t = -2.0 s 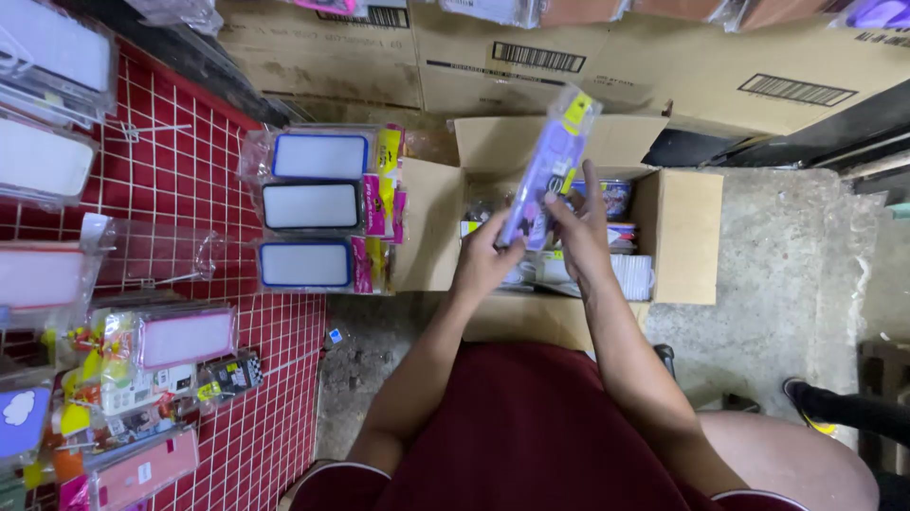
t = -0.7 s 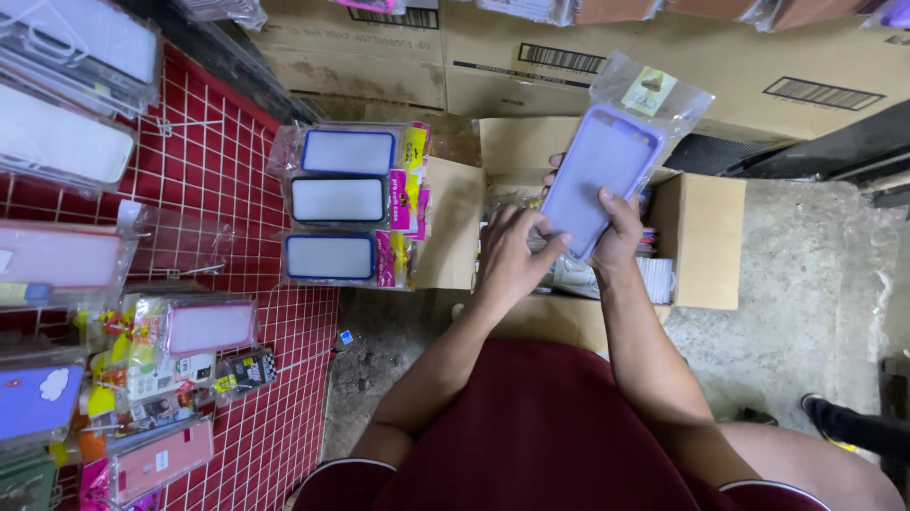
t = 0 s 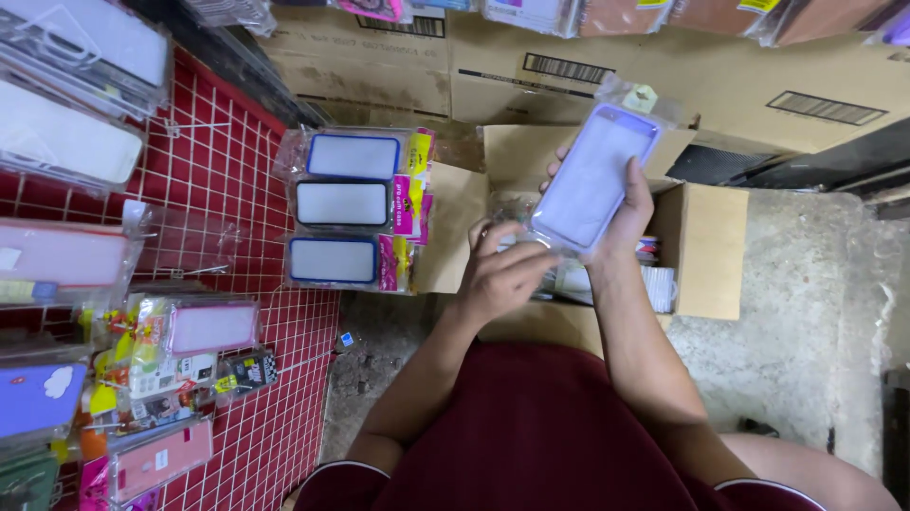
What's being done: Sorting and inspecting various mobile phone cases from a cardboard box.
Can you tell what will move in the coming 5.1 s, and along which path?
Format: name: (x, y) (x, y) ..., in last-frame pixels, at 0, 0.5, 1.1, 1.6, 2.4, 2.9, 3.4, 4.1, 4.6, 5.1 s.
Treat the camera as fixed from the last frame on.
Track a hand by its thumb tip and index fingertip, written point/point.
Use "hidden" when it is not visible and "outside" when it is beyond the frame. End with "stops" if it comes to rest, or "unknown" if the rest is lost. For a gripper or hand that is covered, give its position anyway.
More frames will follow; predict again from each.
lavender-rimmed phone case: (594, 177) (591, 175) (556, 196) (460, 228) (358, 363) (338, 314) (366, 285) (395, 272) (343, 277) (341, 267)
clear plastic sleeve with pale green label: (606, 159) (610, 152) (593, 157) (481, 171) (373, 222) (367, 240) (387, 239) (415, 239) (383, 267) (382, 262)
left hand: (548, 265)/(553, 254) (531, 237)/(532, 229) (505, 247)/(502, 242) (436, 271)/(435, 263) (328, 410)/(319, 402) (324, 374)/(311, 362) (355, 333)/(334, 329) (396, 327)/(379, 306) (306, 292)/(291, 283) (302, 274)/(285, 264)
right hand: (638, 160)/(580, 136) (652, 179)/(574, 138) (651, 132)/(629, 115) (503, 164)/(489, 155) (392, 196)/(372, 189) (388, 224)/(359, 234) (404, 233)/(375, 231) (433, 230)/(403, 226) (405, 272)/(398, 253) (402, 270)/(410, 248)

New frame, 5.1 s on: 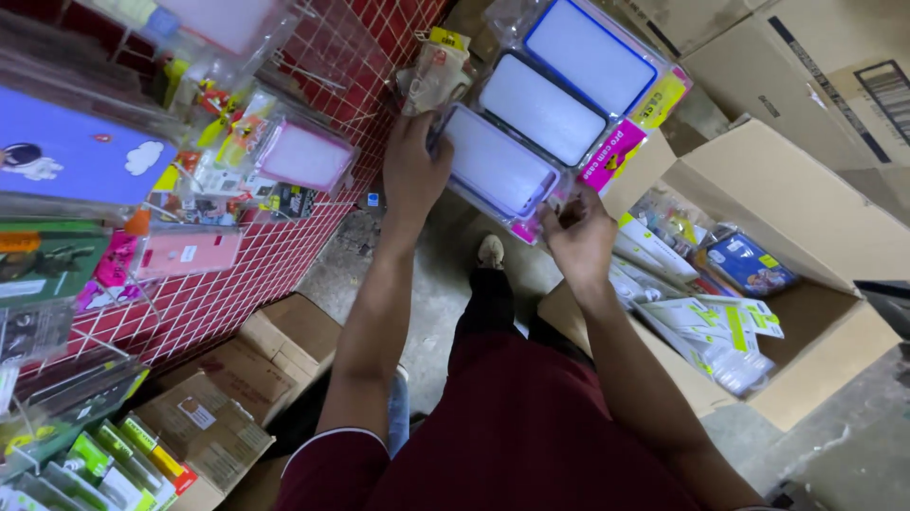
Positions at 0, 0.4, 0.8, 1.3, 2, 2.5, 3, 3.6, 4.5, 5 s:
blue-rimmed phone case: (748, 264) (748, 264) (748, 264) (748, 264) (748, 264) (743, 264) (734, 253) (722, 238) (742, 212) (713, 189)
clear plastic sleeve with printed header: hidden hidden hidden hidden hidden hidden hidden (726, 232) (768, 196) (740, 168)
left hand: (444, 137)/(434, 113) (451, 142)/(430, 109) (480, 168)/(475, 150) (649, 257)/(659, 242) (682, 267)/(693, 265) (679, 268)/(685, 265) (679, 263)/(684, 258) (693, 247)/(688, 224) (693, 283)/(706, 244) (652, 253)/(655, 245)
right hand: (543, 206)/(568, 191) (568, 206)/(593, 181) (679, 210)/(686, 206) (718, 273)/(709, 257) (711, 273)/(732, 235) (695, 274)/(716, 228) (709, 260)/(709, 262) (777, 237)/(784, 226) (805, 205)/(715, 176) (755, 188)/(679, 161)

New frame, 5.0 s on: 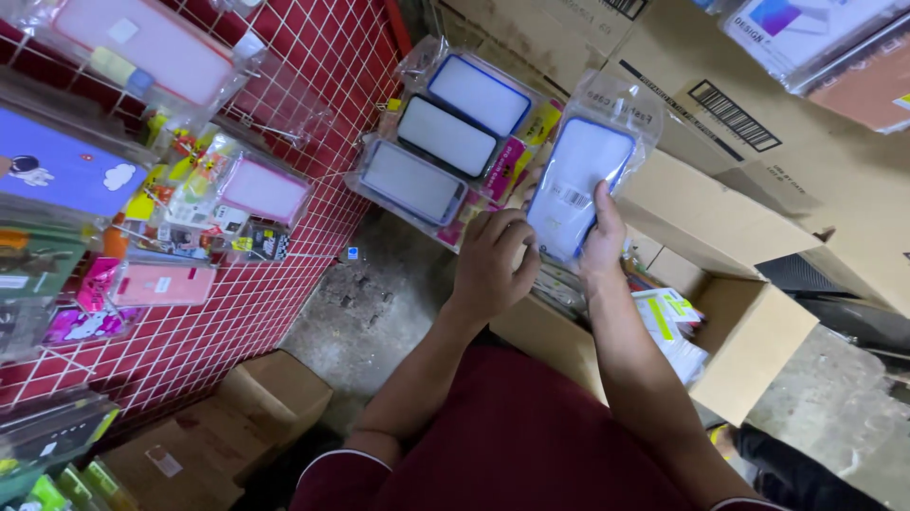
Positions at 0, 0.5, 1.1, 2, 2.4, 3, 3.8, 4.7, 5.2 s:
blue-rimmed phone case: (579, 189) (543, 191) (558, 172) (534, 210) (461, 234) (557, 179) (485, 195) (406, 176) (392, 163)
clear plastic sleeve with printed header: (589, 168) (549, 171) (568, 160) (591, 152) (609, 134) (579, 149) (521, 186) (434, 189) (421, 181)
left hand: (531, 248)/(529, 240) (524, 240)/(515, 233) (530, 271)/(523, 257) (496, 253)/(489, 232) (416, 266)/(413, 245) (512, 226)/(494, 201) (431, 204)/(425, 195) (378, 158)/(363, 140) (366, 145)/(340, 119)
right hand: (607, 183)/(551, 169) (566, 186)/(527, 172) (601, 157)/(543, 137) (620, 138)/(578, 108) (637, 136)/(616, 108) (618, 175)/(572, 149) (552, 193)/(552, 176) (446, 210)/(470, 186) (500, 197)/(521, 162)

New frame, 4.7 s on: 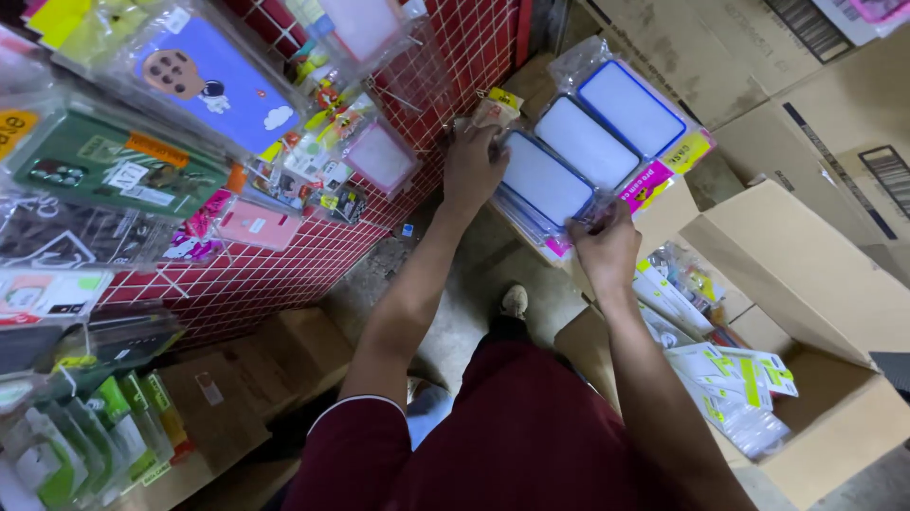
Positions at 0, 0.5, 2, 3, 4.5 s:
purple phone case in orange-striped packet: hidden hidden hidden (749, 238) (684, 245)
left hand: (511, 153)/(500, 133) (510, 140)/(493, 108) (689, 300)/(691, 297) (725, 269)/(736, 233) (618, 277)/(631, 293)
right hand: (571, 221)/(602, 203) (637, 222)/(672, 192) (718, 320)/(720, 320) (748, 239)/(802, 200) (748, 207)/(701, 209)

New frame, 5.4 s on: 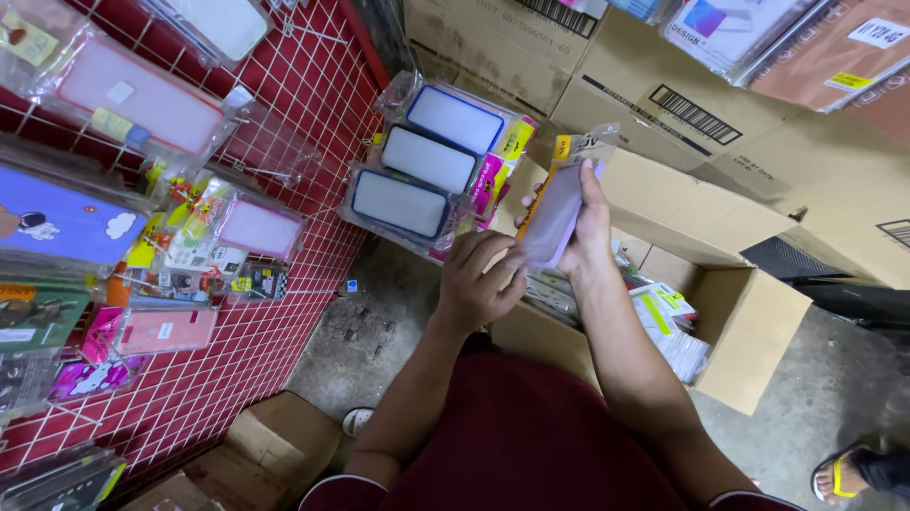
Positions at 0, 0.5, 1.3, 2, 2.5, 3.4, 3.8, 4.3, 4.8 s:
purple phone case in orange-striped packet: (556, 210) (559, 212) (564, 202) (563, 201) (555, 201) (543, 227) (538, 230) (537, 221) (531, 225)
left hand: (519, 265)/(520, 253) (523, 260)/(525, 252) (501, 249)/(501, 236) (497, 248)/(502, 242) (484, 251)/(480, 240) (496, 283)/(501, 283) (493, 300)/(485, 305) (485, 274)/(485, 262) (475, 256)/(473, 233)
right hand: (595, 162)/(553, 173) (598, 164)/(554, 174) (578, 206)/(574, 174) (577, 225)/(542, 172) (589, 206)/(545, 163) (615, 174)/(564, 160) (618, 170)/(583, 160) (634, 169)/(592, 142) (576, 191)/(591, 164)

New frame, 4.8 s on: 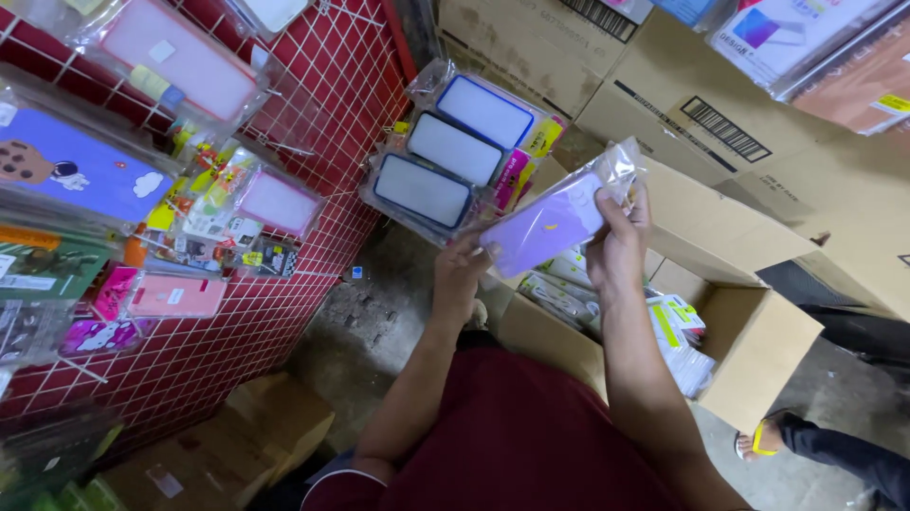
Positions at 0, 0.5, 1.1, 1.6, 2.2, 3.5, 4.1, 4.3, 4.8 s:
purple phone case in orange-striped packet: (552, 224) (549, 236) (554, 226) (571, 215) (571, 216) (567, 216) (565, 223) (567, 229) (570, 217)
left hand: (493, 250)/(492, 227) (501, 258)/(504, 236) (504, 249)/(499, 230) (514, 239)/(490, 206) (524, 241)/(520, 228) (490, 236)/(496, 225) (501, 244)/(504, 228) (505, 246)/(506, 236) (532, 262)/(533, 253)
right hand: (601, 194)/(617, 168) (603, 195)/(608, 189) (618, 183)/(619, 180) (652, 185)/(661, 178) (648, 194)/(658, 186) (651, 183)/(646, 178) (641, 192)/(641, 201) (645, 196)/(642, 204) (647, 194)/(607, 177)

